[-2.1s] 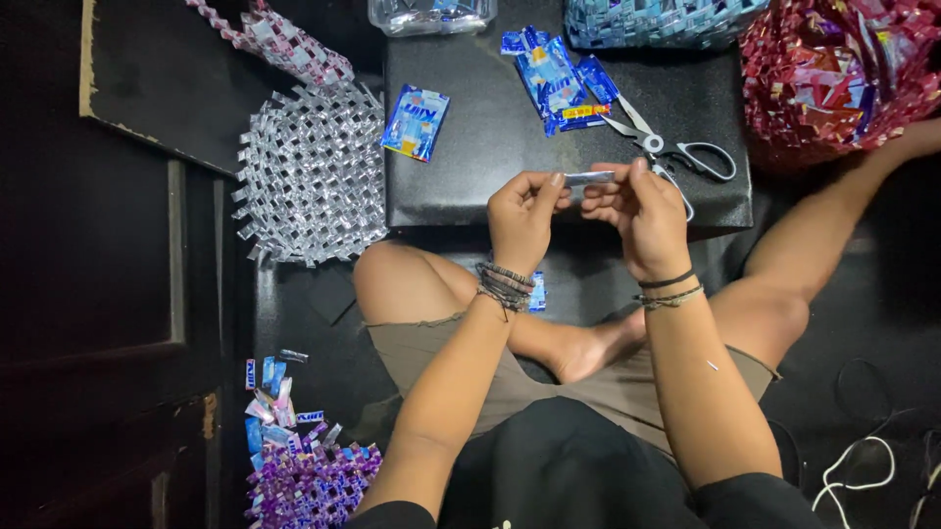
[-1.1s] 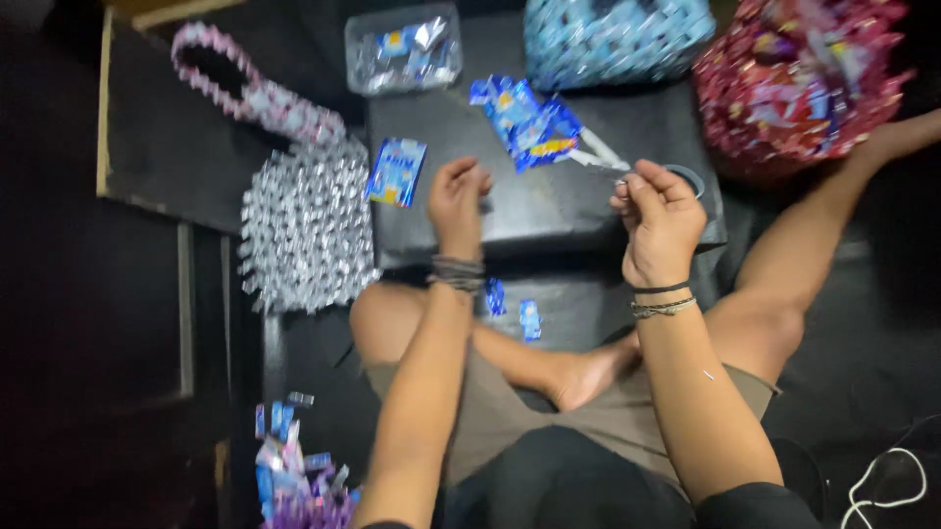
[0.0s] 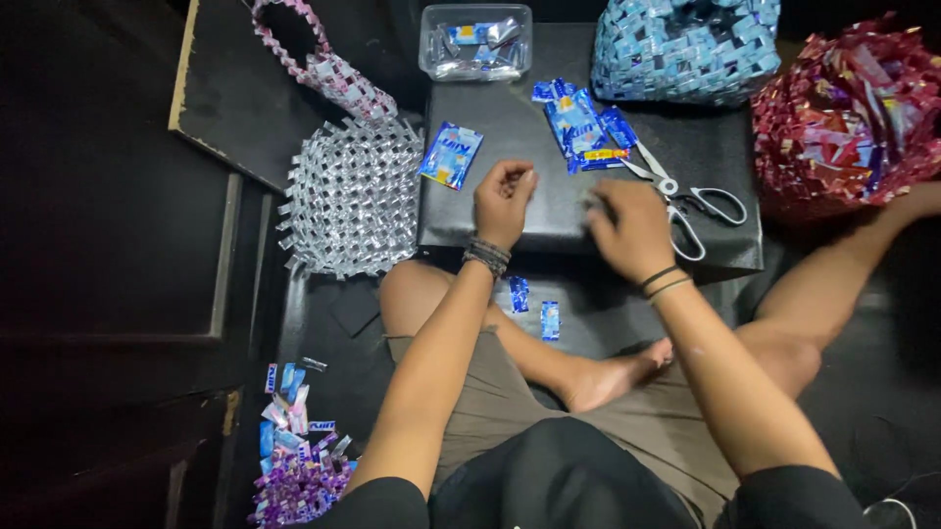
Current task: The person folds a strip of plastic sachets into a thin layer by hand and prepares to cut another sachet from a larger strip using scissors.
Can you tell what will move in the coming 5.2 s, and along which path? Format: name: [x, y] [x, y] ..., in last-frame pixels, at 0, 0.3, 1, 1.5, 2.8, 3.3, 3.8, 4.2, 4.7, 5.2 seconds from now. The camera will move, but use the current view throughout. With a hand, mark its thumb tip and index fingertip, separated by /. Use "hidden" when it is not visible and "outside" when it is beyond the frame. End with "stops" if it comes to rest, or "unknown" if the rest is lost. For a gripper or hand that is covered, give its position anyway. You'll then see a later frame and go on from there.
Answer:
blue detergent sachet: [450, 154] [467, 152] [597, 180] [596, 179] [597, 199] stops
left hand: [528, 171]/[527, 165] [505, 194]/[474, 162] [600, 212]/[576, 176] [598, 172]/[591, 177] [581, 183]/[592, 171] [591, 180]/[586, 185] [600, 185]/[594, 179] [598, 176]/[594, 183] [597, 180]/[593, 184] [588, 177]/[586, 176]
right hand: [592, 212]/[591, 192] [565, 245]/[581, 203] [599, 169]/[598, 172] [598, 167]/[601, 174] [615, 186]/[608, 173] [618, 184]/[607, 172] [603, 179]/[602, 187] stops

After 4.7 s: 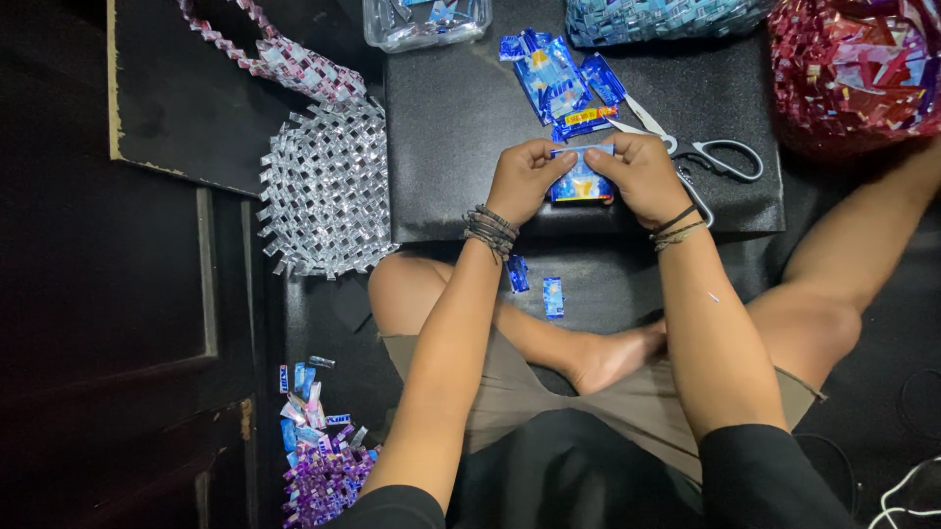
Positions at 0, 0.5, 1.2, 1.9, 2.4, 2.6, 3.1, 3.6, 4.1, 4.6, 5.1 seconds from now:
blue detergent sachet: [581, 172] [575, 172] [566, 171] [556, 182] stops
left hand: [576, 154]/[573, 157] [566, 151]/[565, 149] [552, 152]/[551, 152] [548, 165]/[543, 169] [548, 226]/[547, 179] [546, 233]/[544, 190] [544, 201]/[537, 200] [543, 183]/[529, 194] [545, 188]/[532, 199] [538, 183]/[529, 193] [542, 182]/[542, 168]
right hand: [585, 152]/[589, 161] [580, 153]/[588, 162] [590, 156]/[591, 154] [572, 173]/[565, 167] [565, 218]/[569, 178] [570, 220]/[566, 188] [579, 203]/[576, 195] [575, 183]/[590, 195] [574, 185]/[590, 191] [579, 178]/[592, 191] [578, 176]/[592, 188]

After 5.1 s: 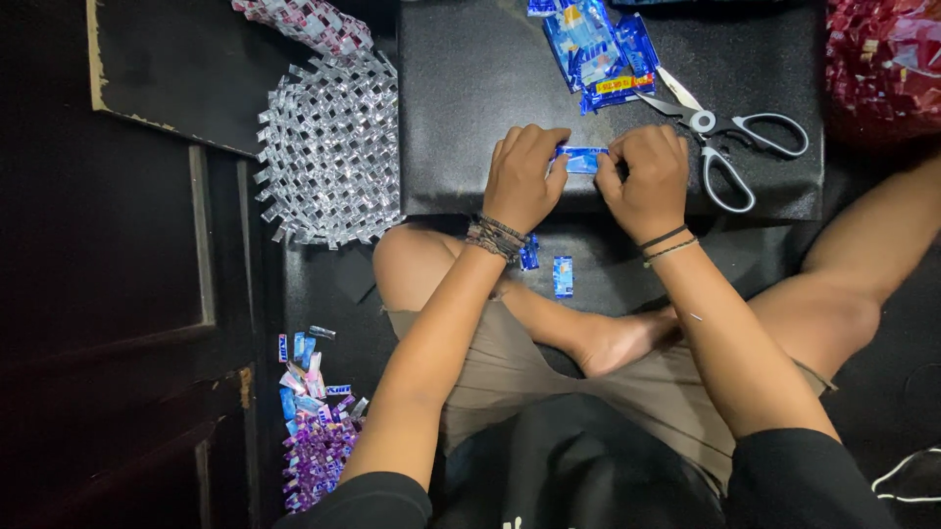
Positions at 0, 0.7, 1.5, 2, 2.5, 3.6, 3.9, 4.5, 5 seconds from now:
left hand: [565, 156]/[567, 140] [563, 171]/[564, 170] [563, 182]/[573, 157] [583, 140]/[575, 135] [581, 138]/[573, 141] [573, 125]/[568, 134] [561, 144]/[546, 154] [565, 167]/[561, 164] [564, 184]/[557, 171]
right hand: [604, 151]/[617, 165] [603, 169]/[609, 171] [591, 150]/[601, 120] [600, 131]/[605, 109] [600, 132]/[614, 144] [602, 124]/[605, 140] [590, 134]/[604, 149] [593, 156]/[595, 151] [598, 175]/[587, 157]

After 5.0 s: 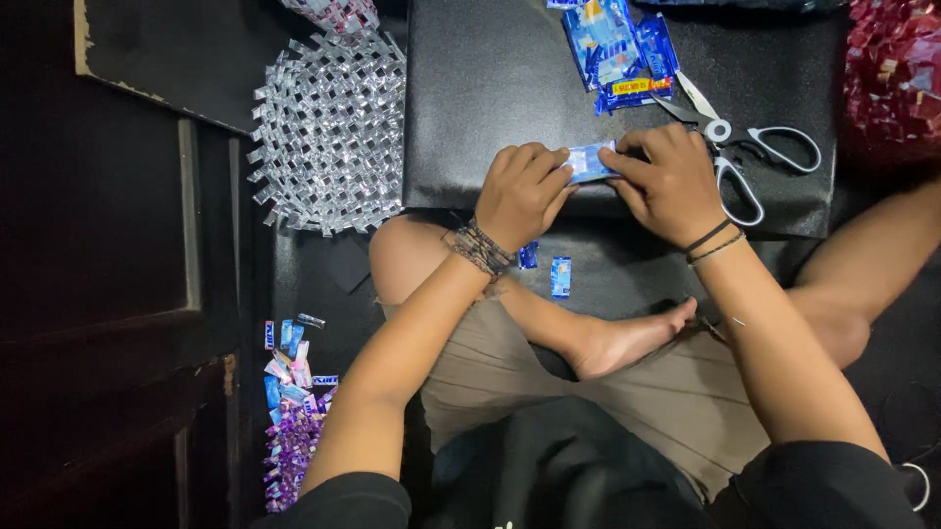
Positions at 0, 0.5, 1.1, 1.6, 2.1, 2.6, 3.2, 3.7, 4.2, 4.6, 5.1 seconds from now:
blue detergent sachet: [590, 162] [590, 157] [592, 155] [590, 155] [594, 147] [603, 166] [605, 154] [611, 196] [630, 220] [634, 239] [658, 235]
left hand: [577, 184]/[570, 170] [577, 162]/[559, 170] [573, 167]/[555, 166] [572, 165]/[558, 148] [584, 183]/[570, 166] [606, 167]/[582, 117] [595, 157]/[576, 175] [592, 189]/[593, 186] [593, 219]/[607, 210] [626, 264]/[614, 213] [614, 227]/[630, 224]
right hand: [611, 177]/[601, 157] [609, 159]/[619, 160] [611, 152]/[629, 158] [609, 152]/[630, 145] [620, 149]/[626, 146] [618, 151]/[621, 153] [685, 154]/[660, 129] [627, 218]/[624, 198] [638, 234]/[637, 223] [642, 259]/[644, 233] [682, 230]/[692, 231]

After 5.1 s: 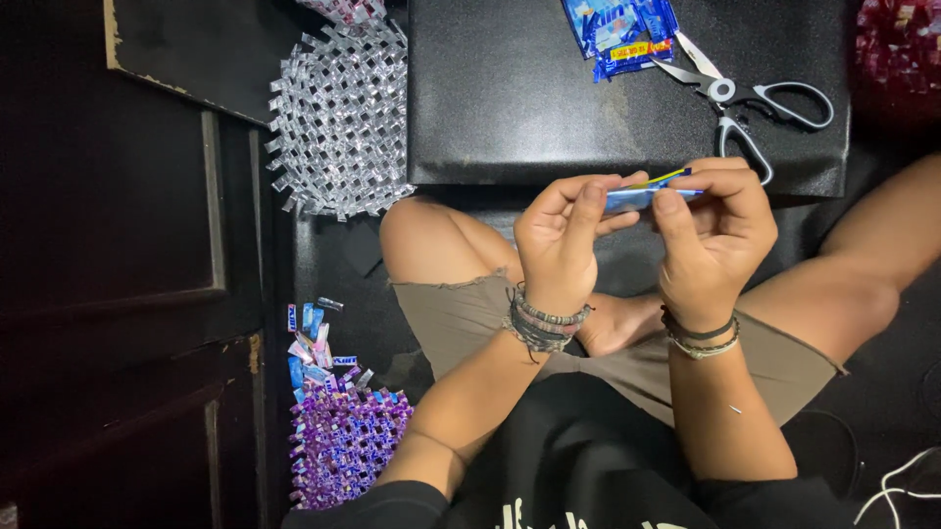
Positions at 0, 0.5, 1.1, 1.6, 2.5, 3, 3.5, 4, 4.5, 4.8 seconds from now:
blue detergent sachet: [644, 194] [651, 199] [667, 201] [671, 208] [672, 208] [645, 245] [665, 262] [664, 212] [635, 222] [630, 193]
left hand: [599, 187]/[618, 186] [619, 201]/[623, 166] [648, 195]/[655, 176] [655, 198]/[661, 199] [647, 227]/[637, 256] [642, 271]/[625, 286] [662, 279]/[642, 300] [663, 232]/[651, 256] [641, 233]/[633, 261] [633, 213]/[619, 247]
right hand: [667, 186]/[679, 188] [676, 195]/[686, 190] [702, 180]/[689, 187] [700, 179]/[696, 184] [652, 190]/[656, 206] [660, 201]/[685, 245] [664, 217]/[708, 253] [706, 174]/[637, 195] [633, 156]/[623, 205] [624, 163]/[620, 180]

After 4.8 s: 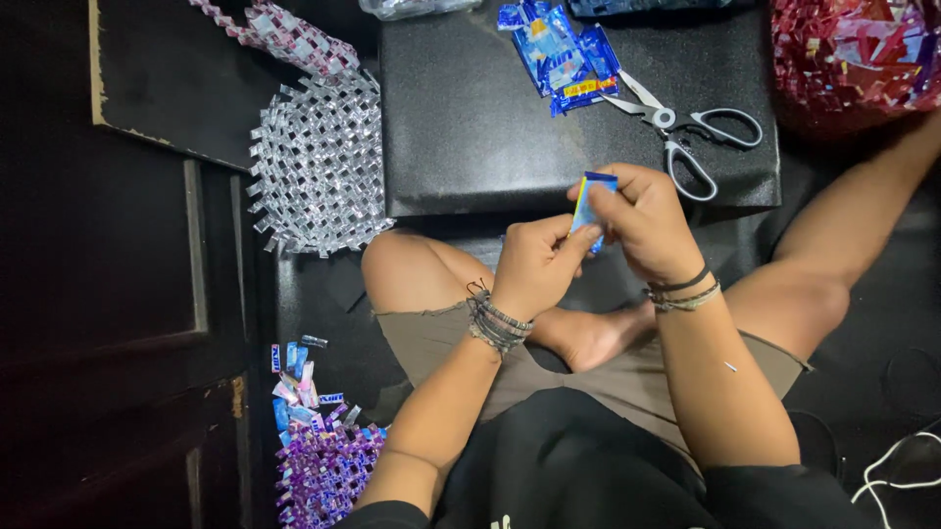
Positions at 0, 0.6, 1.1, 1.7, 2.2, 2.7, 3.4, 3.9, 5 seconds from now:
blue detergent sachet: [593, 210] [600, 227] [601, 216] [599, 219] [587, 212] [587, 227] [571, 190] [572, 185] [577, 178]
left hand: [595, 227]/[587, 259] [597, 238]/[597, 268] [609, 233]/[610, 260] [606, 243]/[609, 271] [584, 234]/[594, 266] [589, 246]/[597, 278] [591, 237]/[562, 246] [559, 203]/[564, 239] [571, 185]/[563, 188]
right hand: [584, 183]/[582, 199] [592, 181]/[597, 209] [605, 169]/[606, 206] [611, 148]/[626, 208] [571, 206]/[585, 240] [587, 191]/[600, 225] [585, 203]/[586, 191] [607, 198]/[611, 182] [629, 179]/[615, 186]

